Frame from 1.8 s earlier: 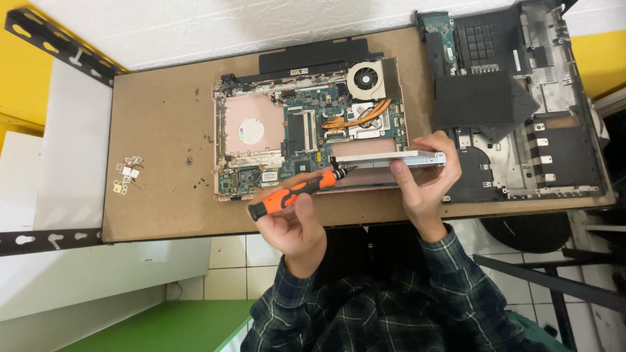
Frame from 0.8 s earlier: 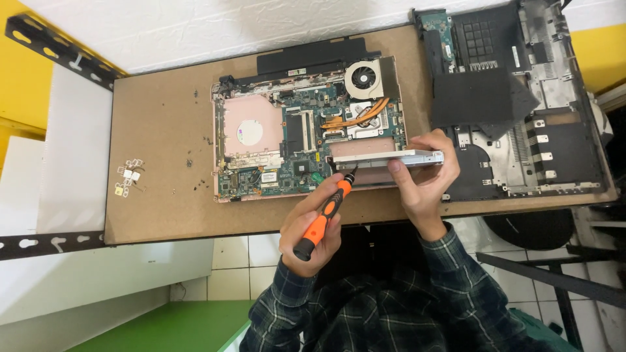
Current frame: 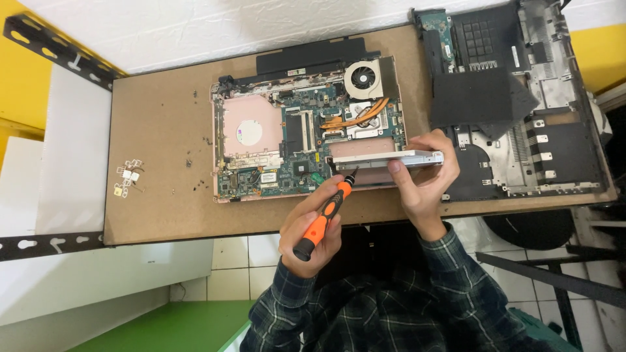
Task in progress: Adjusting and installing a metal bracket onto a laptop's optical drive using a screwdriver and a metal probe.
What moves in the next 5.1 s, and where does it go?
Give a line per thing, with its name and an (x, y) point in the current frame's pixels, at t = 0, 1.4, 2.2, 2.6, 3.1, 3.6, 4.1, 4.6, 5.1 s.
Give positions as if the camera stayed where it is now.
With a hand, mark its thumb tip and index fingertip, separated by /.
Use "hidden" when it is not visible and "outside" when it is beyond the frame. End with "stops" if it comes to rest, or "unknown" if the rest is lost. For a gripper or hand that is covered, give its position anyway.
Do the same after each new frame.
orange and black screwdriver: (326, 214) (295, 182) (302, 193) (314, 206) (314, 209) (311, 202) (297, 192) (292, 179) (289, 174)
thin metal bracket: (392, 161) (394, 161) (394, 160) (394, 161) (394, 161) (394, 161) (393, 161) (385, 165) (372, 183)
left hand: (339, 219)/(318, 211) (307, 185)/(286, 178) (317, 191)/(294, 184) (331, 202)/(305, 196) (332, 207)/(306, 199) (327, 201)/(298, 195) (309, 193)/(285, 185) (292, 188)/(279, 187) (288, 181)/(272, 172)

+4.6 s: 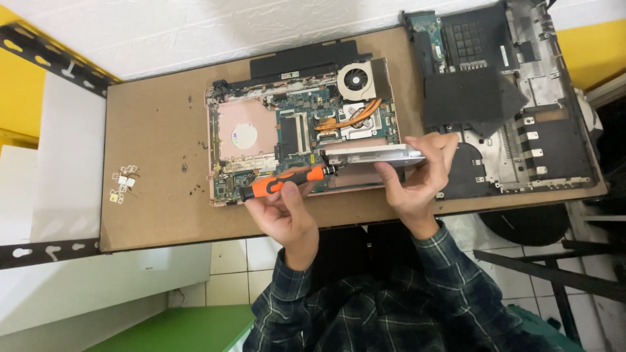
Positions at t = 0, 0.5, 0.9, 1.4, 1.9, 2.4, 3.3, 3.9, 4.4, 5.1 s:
orange and black screwdriver: (287, 181) (284, 176) (283, 180) (282, 185) (282, 185) (285, 185) (282, 189) (284, 198) (291, 203) (294, 210)
silver optical drive: (372, 158) (372, 153) (371, 142) (370, 128) stops
thin metal bracket: (378, 164) (366, 183) (365, 186) (362, 188) (356, 188) (333, 180) (344, 178) (366, 196) (373, 214) (363, 204)
left hand: (287, 190)/(274, 189) (283, 183)/(267, 174) (276, 187)/(266, 179) (275, 192)/(265, 181) (272, 191)/(264, 183) (273, 189)/(270, 177) (265, 193)/(269, 185) (265, 202)/(272, 193) (270, 205)/(281, 200) (277, 214)/(282, 204)
right hand: (377, 159)/(405, 140) (377, 149)/(407, 128) (380, 132)/(414, 102) (379, 123)/(404, 87) (375, 129)/(392, 105) (329, 185)/(323, 198) (348, 187)/(324, 182) (366, 211)/(340, 206) (391, 228)/(344, 207) (371, 219)/(341, 207)

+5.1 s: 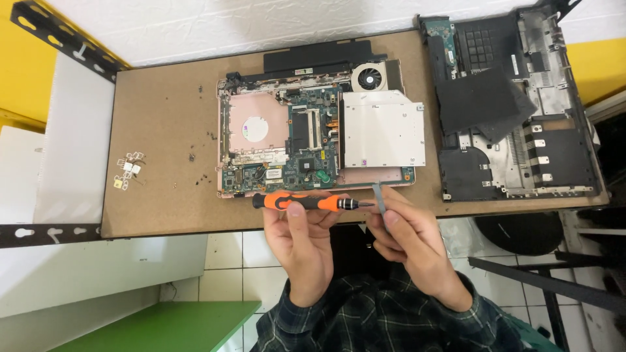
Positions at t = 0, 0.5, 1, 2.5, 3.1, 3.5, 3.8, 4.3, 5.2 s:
orange and black screwdriver: (308, 202) (313, 203) (316, 198) (197, 194) (152, 183) (157, 183) (151, 193) (274, 218) (253, 211)
silver optical drive: (382, 129) (382, 129) (382, 129) (382, 129) (382, 129) (382, 129) (382, 129) (382, 129) (387, 152)
thin metal bracket: (379, 199) (379, 197) (397, 192) (365, 190) (362, 189) (359, 192) (343, 205) (338, 204) (321, 216)
left hand: (292, 205)/(296, 196) (299, 206)/(299, 194) (303, 200)/(304, 191) (203, 200)/(203, 198) (162, 188)/(161, 187) (166, 188)/(165, 187) (175, 184)/(171, 179) (306, 212)/(305, 206) (295, 195)/(273, 181)
right hand: (387, 213)/(356, 201) (388, 213)/(365, 204) (382, 206)/(371, 203) (365, 203)/(348, 205) (365, 199)/(357, 192) (362, 203)/(360, 192) (352, 214)/(354, 198) (405, 139)/(411, 119) (412, 154)/(448, 128)

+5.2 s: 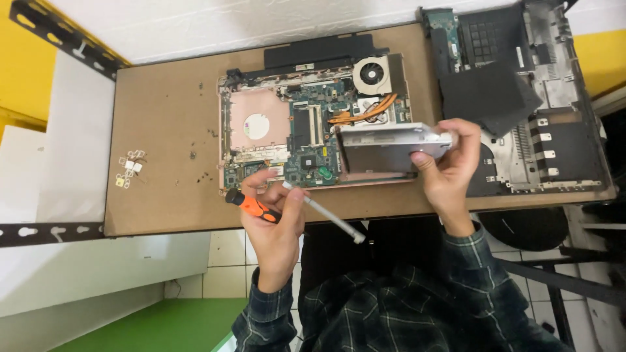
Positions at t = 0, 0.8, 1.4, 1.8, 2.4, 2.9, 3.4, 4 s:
orange and black screwdriver: (256, 207) (359, 182) (363, 184) (369, 195) (379, 198) (380, 207) (387, 192) (380, 189)
thin metal bracket: (325, 212) (414, 149) (409, 147) (415, 149) (416, 154) (415, 164) (420, 150) (415, 149)
left hand: (298, 191)/(276, 177) (386, 155)/(373, 148) (367, 149)/(366, 145) (370, 159)/(381, 155) (369, 157)/(388, 157) (398, 181)/(396, 165) (371, 148)/(388, 151) (371, 147)/(381, 149)
right hand: (416, 149)/(452, 123) (418, 158)/(442, 129) (422, 157)/(458, 118) (421, 159)/(462, 125) (417, 161)/(456, 132) (417, 156)/(439, 140) (423, 159)/(476, 124) (419, 159)/(458, 152)

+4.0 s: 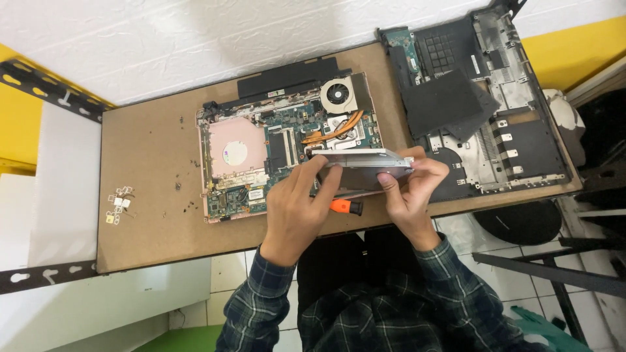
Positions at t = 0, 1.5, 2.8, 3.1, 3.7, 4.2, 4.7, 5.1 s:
orange and black screwdriver: (341, 206) (296, 206) (291, 204) (289, 206) stops
silver optical drive: (361, 167) (357, 176) (358, 178) stops
thin metal bracket: (372, 164) (363, 176) (362, 178) stops
left hand: (329, 167)/(338, 168) (324, 182)/(319, 159) (326, 183)/(318, 163) (325, 184)/(318, 163) (324, 185)/(317, 167) stops
right hand: (380, 173)/(414, 163) (406, 173)/(387, 149) (412, 178)/(388, 148) (408, 178)/(386, 148) (408, 183)/(384, 153) stops

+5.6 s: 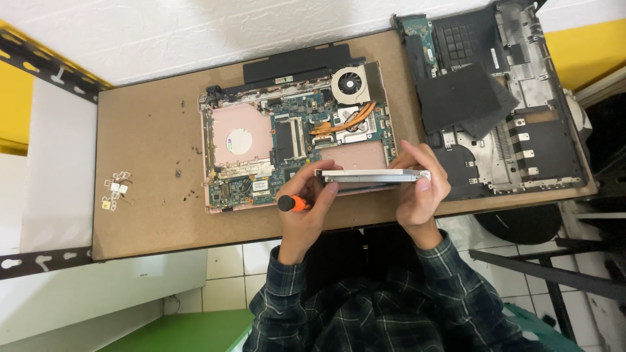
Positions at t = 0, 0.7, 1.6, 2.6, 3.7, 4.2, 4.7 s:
orange and black screwdriver: (293, 203) (294, 205) (293, 205) (292, 205) (293, 207) (310, 202) (307, 209)
right hand: (424, 182)/(400, 144) (425, 182)/(401, 146) (426, 184)/(400, 145) (421, 182)/(399, 143) (421, 186)/(395, 150) (419, 185)/(396, 149) (388, 179)/(401, 159)

